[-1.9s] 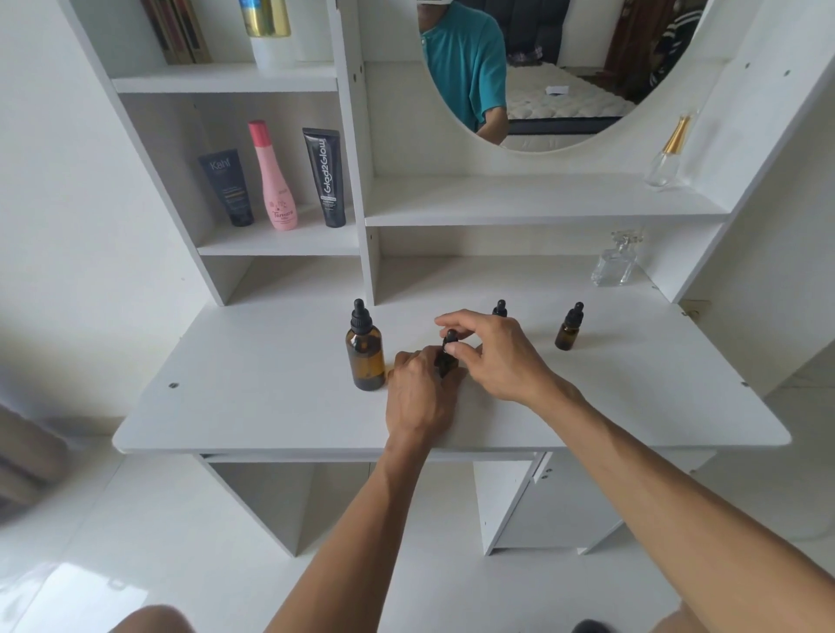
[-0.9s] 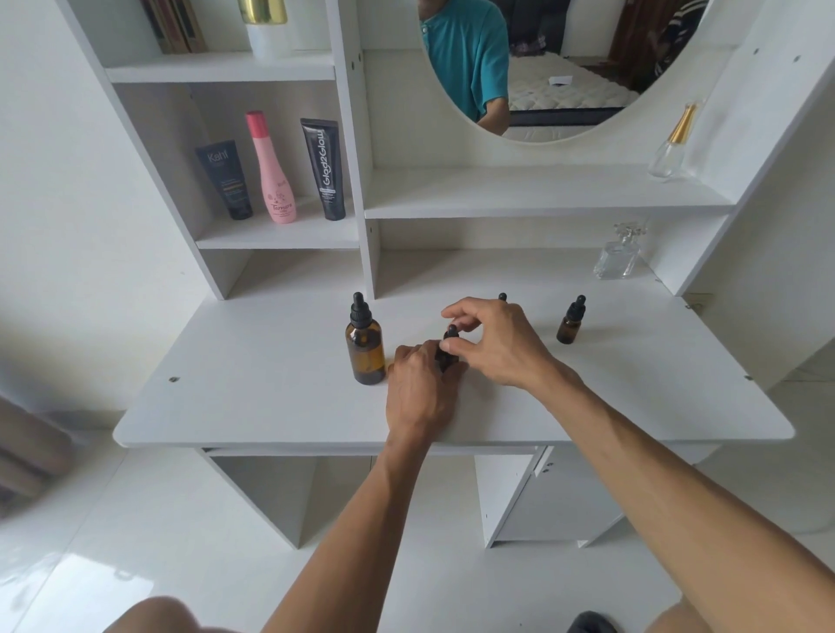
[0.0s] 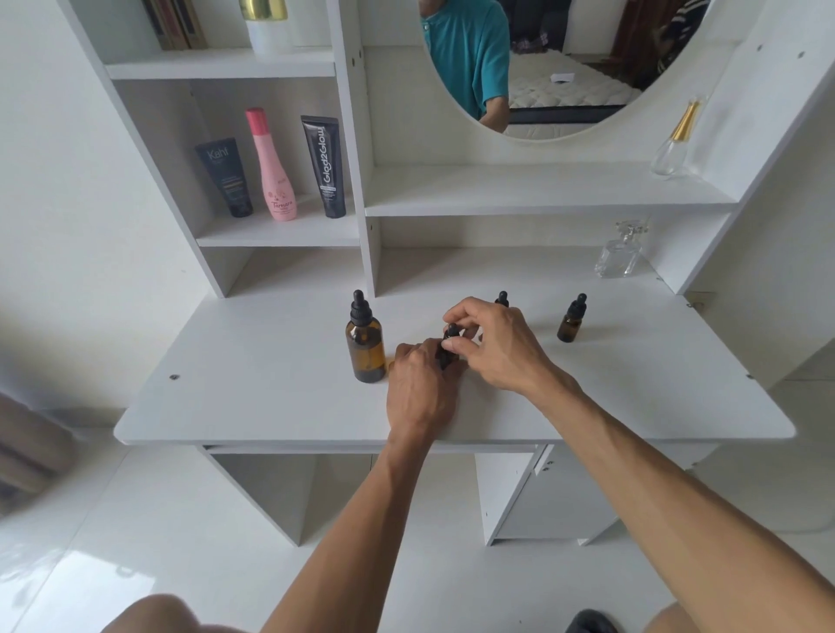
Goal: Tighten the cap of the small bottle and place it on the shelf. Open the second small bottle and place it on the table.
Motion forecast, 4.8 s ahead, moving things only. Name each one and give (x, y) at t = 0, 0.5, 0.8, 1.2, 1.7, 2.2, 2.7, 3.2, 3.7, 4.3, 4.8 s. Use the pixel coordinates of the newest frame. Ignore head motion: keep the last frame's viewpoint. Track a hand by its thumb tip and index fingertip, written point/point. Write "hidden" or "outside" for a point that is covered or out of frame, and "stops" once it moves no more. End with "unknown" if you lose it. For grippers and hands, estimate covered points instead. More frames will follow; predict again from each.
small amber dropper bottle: (447, 348) (472, 315) (467, 264) (421, 162) (395, 164) stops
small amber glass bottle: (496, 316) (496, 316) (496, 316) (496, 316) (496, 316) (496, 316) (496, 316) (499, 325) (487, 329) (452, 356) (450, 359)
small black dropper cap: (502, 299) (502, 299) (502, 299) (502, 299) (502, 299) (502, 299) (502, 299) (504, 300) (495, 303) (460, 338) (459, 338)
left hand: (458, 354)/(442, 356) (458, 360)/(439, 337) (465, 341)/(444, 322) (462, 325)/(443, 303) (460, 326)/(441, 302) (460, 326)/(443, 303) (459, 331)/(447, 313) (453, 345)/(448, 347) (463, 356)/(448, 330) (459, 365)/(447, 366) (462, 362)/(446, 373)
right hand: (446, 341)/(447, 319) (471, 305)/(472, 297) (465, 253)/(466, 246) (418, 150)/(423, 147) (389, 155)/(394, 148) (385, 161)/(393, 144) (468, 200)/(474, 184) (486, 309)/(496, 290) (479, 311)/(483, 300) (446, 349)/(448, 328) (454, 345)/(450, 326)

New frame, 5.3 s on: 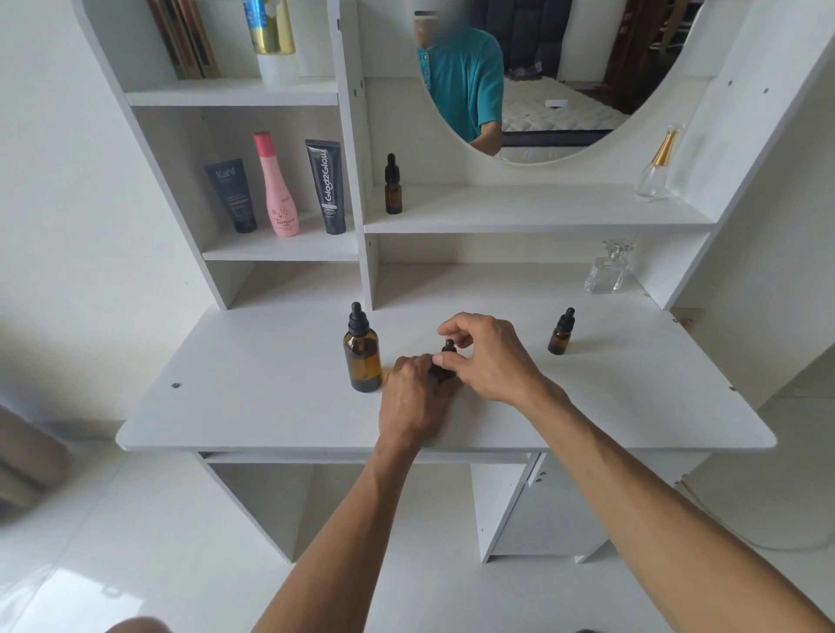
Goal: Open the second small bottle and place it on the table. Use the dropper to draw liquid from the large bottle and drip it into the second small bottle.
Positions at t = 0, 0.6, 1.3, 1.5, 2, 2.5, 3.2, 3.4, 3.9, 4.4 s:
small black dropper cap: (449, 348) (450, 343) (489, 343) (487, 353) (486, 358) stops
left hand: (456, 371)/(439, 380) (454, 373)/(442, 378) (457, 372)/(443, 365) (458, 373)/(446, 366) (459, 373)/(446, 366) (459, 374)/(446, 366) (456, 379)/(426, 354) (435, 394)/(422, 384) (385, 355)/(349, 331) (381, 352)/(359, 339)
right hand: (439, 357)/(440, 331) (443, 353)/(438, 335) (478, 348)/(482, 332) (473, 360)/(479, 349) (473, 362)/(482, 343) (473, 363)/(483, 341) (457, 330)/(466, 308) (425, 313)/(432, 298) (340, 325)/(358, 312) (348, 326)/(355, 316)

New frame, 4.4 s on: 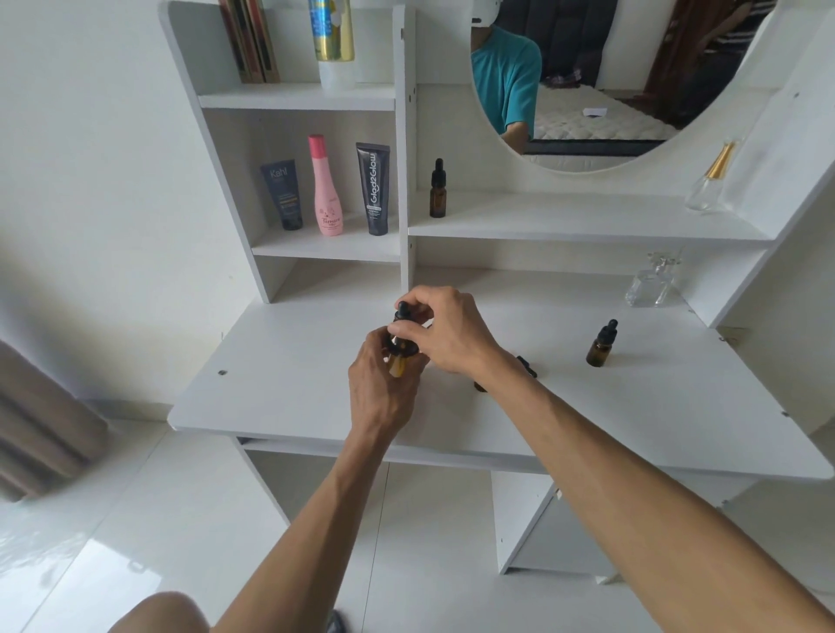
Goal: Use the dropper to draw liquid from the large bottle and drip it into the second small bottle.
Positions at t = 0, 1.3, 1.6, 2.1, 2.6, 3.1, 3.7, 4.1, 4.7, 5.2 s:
large black-capped glass dropper: (403, 317) (404, 311) (404, 314) (410, 273) (471, 251) (517, 286) (512, 300) (508, 302) (508, 297) (435, 249)
right hand: (393, 325)/(399, 315) (392, 291)/(401, 303) (391, 294)/(400, 305) (404, 248)/(408, 259) (471, 218)/(472, 231) (520, 256)/(518, 268) (511, 273)/(511, 284) (505, 276)/(507, 290) (504, 268)/(508, 284) (433, 220)/(429, 228)

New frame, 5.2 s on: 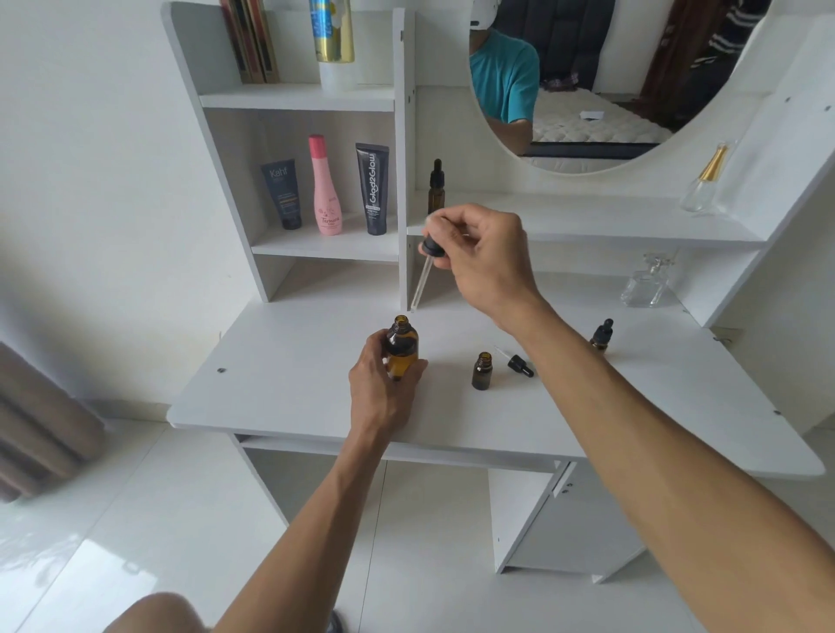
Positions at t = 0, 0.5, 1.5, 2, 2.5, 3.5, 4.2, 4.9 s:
large black-capped glass dropper: (433, 248) (410, 260) (400, 308) (400, 310) (413, 259) (513, 294) (505, 301) (502, 302)
right hand: (431, 219)/(427, 227) (403, 234)/(403, 241) (387, 284)/(396, 297) (387, 288)/(397, 297) (404, 230)/(410, 240) (507, 264)/(512, 276) (498, 273)/(503, 286) (492, 275)/(499, 290)

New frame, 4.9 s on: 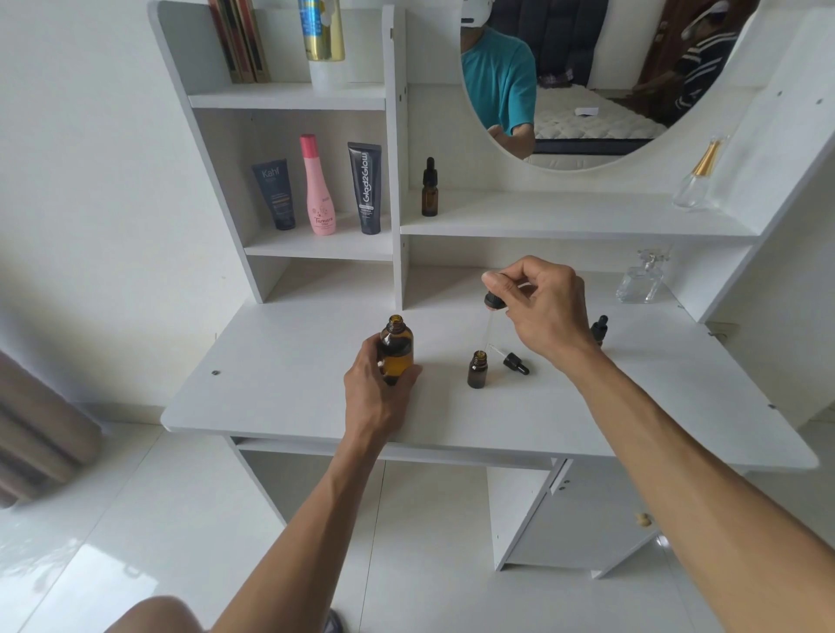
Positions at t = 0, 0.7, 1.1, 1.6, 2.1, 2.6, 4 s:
large black-capped glass dropper: (496, 300) (498, 288) (444, 246) (408, 256) (399, 273) (395, 302) (429, 250)
right hand: (485, 273)/(493, 288) (491, 259)/(496, 273) (443, 215)/(442, 220) (401, 228)/(404, 230) (390, 244)/(399, 258) (380, 278)/(392, 293) (422, 222)/(424, 224)

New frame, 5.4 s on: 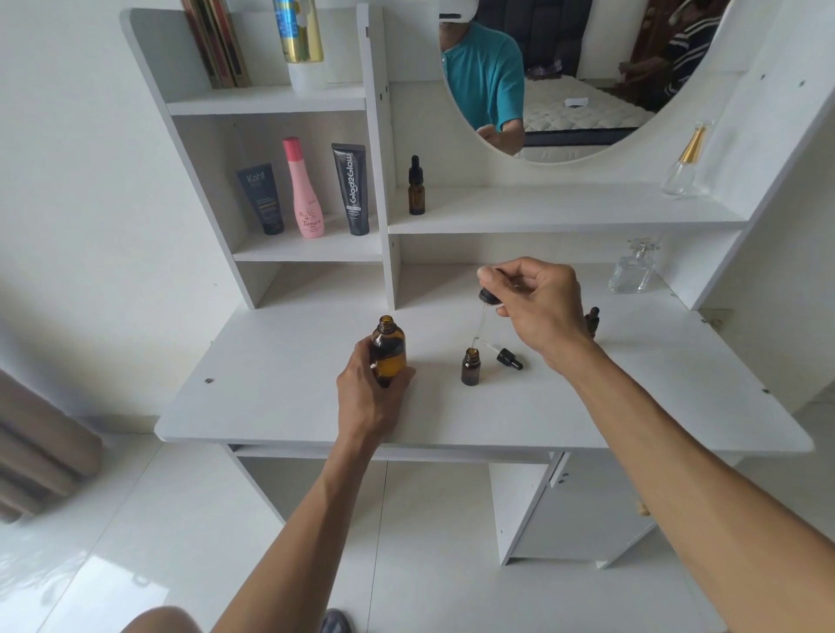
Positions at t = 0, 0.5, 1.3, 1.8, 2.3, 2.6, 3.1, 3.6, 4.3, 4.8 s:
large black-capped glass dropper: (489, 296) (486, 299) (481, 301) (480, 303) (479, 303) (479, 302) (466, 263) (393, 259) (385, 323) (384, 317)
right hand: (480, 267)/(486, 276) (474, 272)/(479, 283) (467, 273)/(476, 289) (465, 275)/(476, 291) (466, 275)/(475, 291) (468, 274)/(478, 290) (461, 234)/(463, 240) (382, 231)/(387, 236) (369, 308)/(377, 308) (367, 314)/(382, 296)

